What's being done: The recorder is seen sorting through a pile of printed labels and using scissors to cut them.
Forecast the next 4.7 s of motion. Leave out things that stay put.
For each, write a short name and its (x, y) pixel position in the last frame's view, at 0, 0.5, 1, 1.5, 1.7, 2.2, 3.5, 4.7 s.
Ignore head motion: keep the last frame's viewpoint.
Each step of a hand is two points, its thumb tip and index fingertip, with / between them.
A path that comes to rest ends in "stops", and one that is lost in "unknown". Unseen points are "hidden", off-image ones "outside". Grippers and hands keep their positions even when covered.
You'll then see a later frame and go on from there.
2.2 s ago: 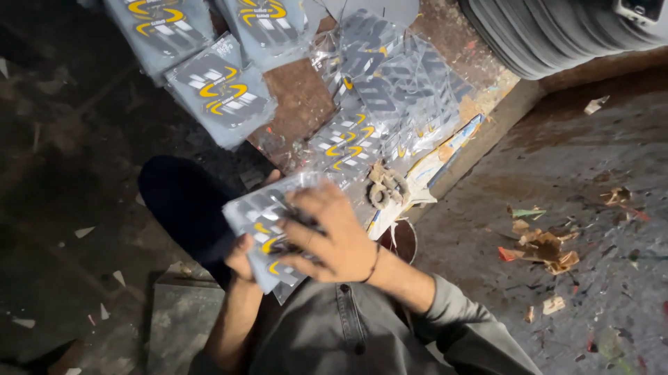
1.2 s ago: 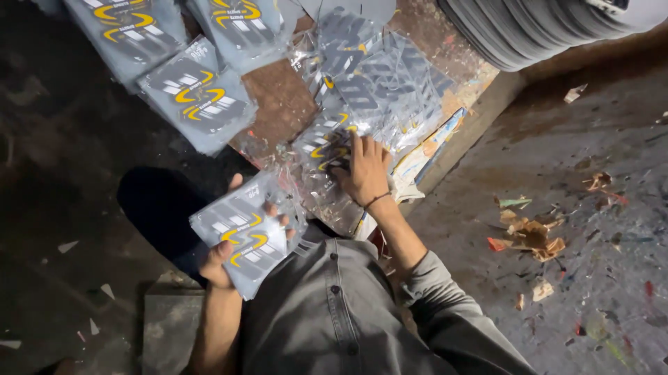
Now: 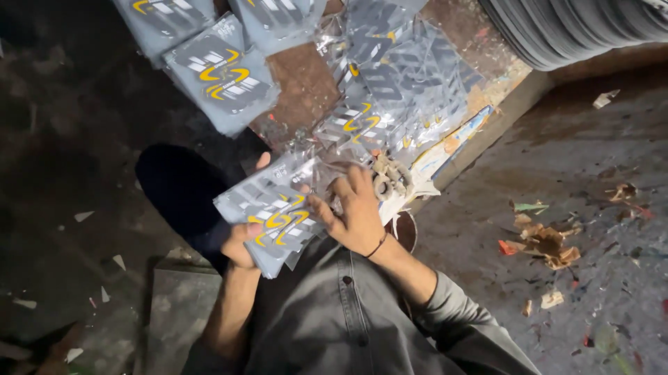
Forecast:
stack of grey and yellow printed labels: (273, 217) (280, 220) (275, 217) (270, 222) (266, 220) (248, 205) (289, 214) (312, 256)
large scissors with cloth-wrapped handles: (390, 177) (390, 177) (390, 177) (388, 178) (387, 178) (398, 236) (342, 247) (366, 286)
left hand: (255, 230)/(268, 159) (260, 231)/(274, 157) (249, 216)/(273, 156) (252, 235)/(276, 161) (258, 240)/(269, 158) (257, 245)/(265, 175) (313, 228)/(315, 226) (331, 283)/(344, 258)
right hand: (313, 203)/(332, 194) (322, 194)/(314, 181) (315, 262)/(286, 195) (334, 190)/(347, 155) (388, 194)/(395, 169) (413, 274)/(391, 249) (337, 307)/(339, 213) (355, 286)/(359, 236)

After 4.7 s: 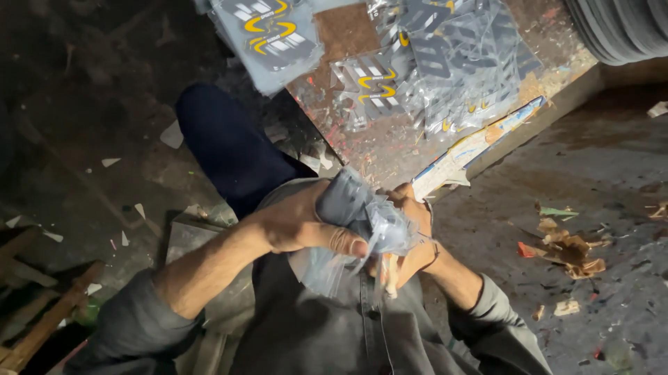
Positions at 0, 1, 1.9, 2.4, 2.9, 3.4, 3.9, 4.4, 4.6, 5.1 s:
stack of grey and yellow printed labels: (342, 224) (340, 247) (325, 242) (332, 251) (316, 242) (269, 214) (237, 233) (239, 234) (249, 230) (216, 191)
large scissors with cloth-wrapped handles: (387, 266) (391, 290) (376, 281) (382, 302) (370, 274) (420, 218) (336, 247) (349, 250) (343, 274) (372, 230)
left hand: (361, 254)/(374, 232) (358, 279)/(373, 263) (344, 272)/(361, 249) (352, 286)/(364, 265) (342, 272)/(356, 237) (293, 239)/(301, 213) (273, 258)/(279, 238) (270, 255)/(269, 226) (278, 258)/(283, 230) (252, 200)/(240, 161)
right hand: (372, 264)/(385, 215) (374, 284)/(375, 252) (366, 276)/(370, 230) (369, 288)/(372, 252) (364, 274)/(378, 227) (417, 277)/(412, 231) (329, 281)/(343, 242) (361, 321)/(323, 229) (345, 338)/(330, 256) (384, 293)/(342, 249)

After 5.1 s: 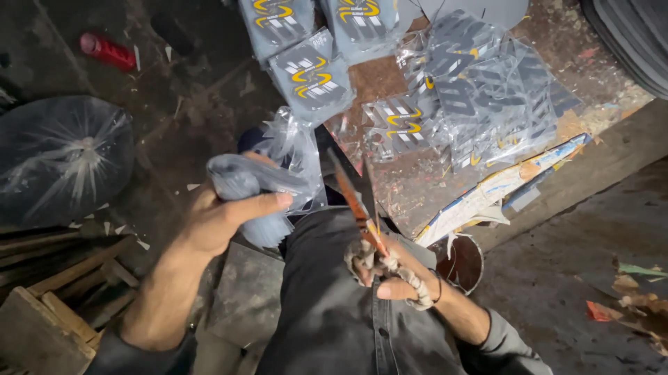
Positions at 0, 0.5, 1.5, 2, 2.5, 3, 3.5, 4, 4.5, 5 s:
stack of grey and yellow printed labels: (254, 193) (250, 163) (286, 190) (298, 182) (306, 198) (300, 208) (291, 218) (289, 223) (251, 216) (155, 165)
large scissors with cloth-wrapped handles: (373, 233) (347, 254) (346, 250) (361, 233) (370, 263) (366, 276) (364, 282) (361, 281) (386, 243) (337, 255)
left hand: (279, 201)/(274, 172) (282, 169)/(280, 154) (295, 170)/(310, 153) (322, 208)/(325, 174) (326, 228)/(319, 176) (322, 241)/(305, 192) (309, 242)/(288, 208) (308, 251)/(290, 217) (277, 236)/(267, 201) (184, 159)/(176, 144)
right hand: (384, 296)/(354, 255) (361, 332)/(337, 259) (346, 265)/(348, 196) (356, 245)/(371, 212) (361, 277)/(363, 240) (366, 279)/(369, 236) (369, 268)/(370, 240) (365, 293)/(342, 231) (384, 287)/(376, 234) (402, 319)/(346, 268)

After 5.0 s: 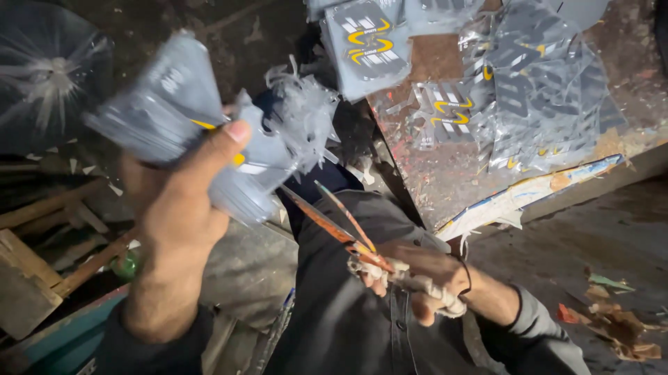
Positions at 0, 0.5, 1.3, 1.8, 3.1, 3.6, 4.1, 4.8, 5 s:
stack of grey and yellow printed labels: (198, 130) (200, 146) (290, 188) (279, 190) (230, 173) (245, 166) (311, 177) (430, 130) (426, 4)
large scissors with cloth-wrapped handles: (363, 252) (325, 226) (343, 257) (345, 257) (335, 235) (345, 234) (436, 162) (531, 140) (538, 171)
left hand: (238, 130)/(224, 108) (233, 142)/(227, 133) (306, 184)/(310, 167) (295, 188)/(285, 171) (251, 166)/(224, 145) (266, 161)/(243, 138) (296, 184)/(318, 162) (415, 106)/(411, 107) outside
right hand: (430, 329)/(370, 266) (343, 314)/(309, 223) (331, 281)/(325, 249) (354, 278)/(340, 240) (342, 276)/(346, 217) (349, 304)/(341, 241) (351, 221)/(376, 181) (451, 174)/(452, 155) (466, 195)/(463, 202)

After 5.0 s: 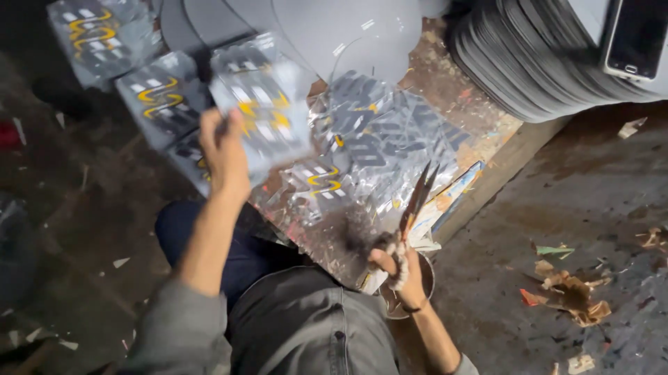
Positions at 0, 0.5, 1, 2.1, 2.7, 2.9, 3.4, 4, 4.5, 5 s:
stack of grey and yellow printed labels: (263, 112) (253, 62) (268, 111) stops
large scissors with cloth-wrapped handles: (405, 227) (484, 210) hidden (481, 137) stops
thin stack of grey and yellow printed labels: hidden hidden hidden hidden (256, 295) (244, 300) (230, 310) (238, 309) (237, 310) (256, 287)
left hand: (235, 114)/(234, 115) (224, 78)/(201, 57) (320, 220)/(292, 185) (314, 280)/(284, 239) (248, 300)/(275, 271) (203, 308)/(249, 269) (195, 320)/(240, 265) (226, 336)/(234, 253) (212, 329)/(255, 246) (243, 313)/(271, 228)
right hand: (374, 252)/(377, 257) (452, 225)/(457, 229) (419, 139)/(445, 110) (371, 272)/(367, 261) (332, 190)/(342, 149) (362, 180)/(356, 170) (326, 268)/(320, 241) (276, 308)/(279, 262) (252, 357)/(244, 270) (392, 222)/(398, 211)

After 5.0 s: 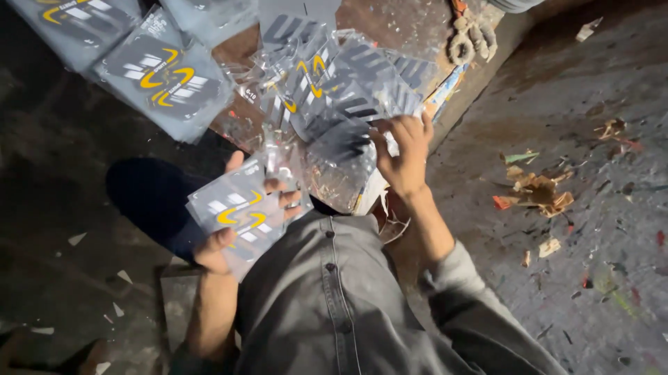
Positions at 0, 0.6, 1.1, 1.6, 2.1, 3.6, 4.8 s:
thin stack of grey and yellow printed labels: (240, 214) (267, 202) (262, 216) (257, 238) (239, 220) (260, 210) (266, 235)
left hand: (230, 238)/(244, 152) (240, 197)/(266, 145) (262, 245)/(277, 168) (229, 265)/(284, 176) (221, 238)/(259, 158) (205, 225)/(251, 172) (262, 225)/(282, 199)
right hand: (373, 137)/(378, 122) (320, 179)/(326, 146) (285, 190)/(297, 180) (303, 205)/(294, 177) (348, 138)/(368, 96) (285, 252)/(285, 242) (284, 279)/(241, 196)

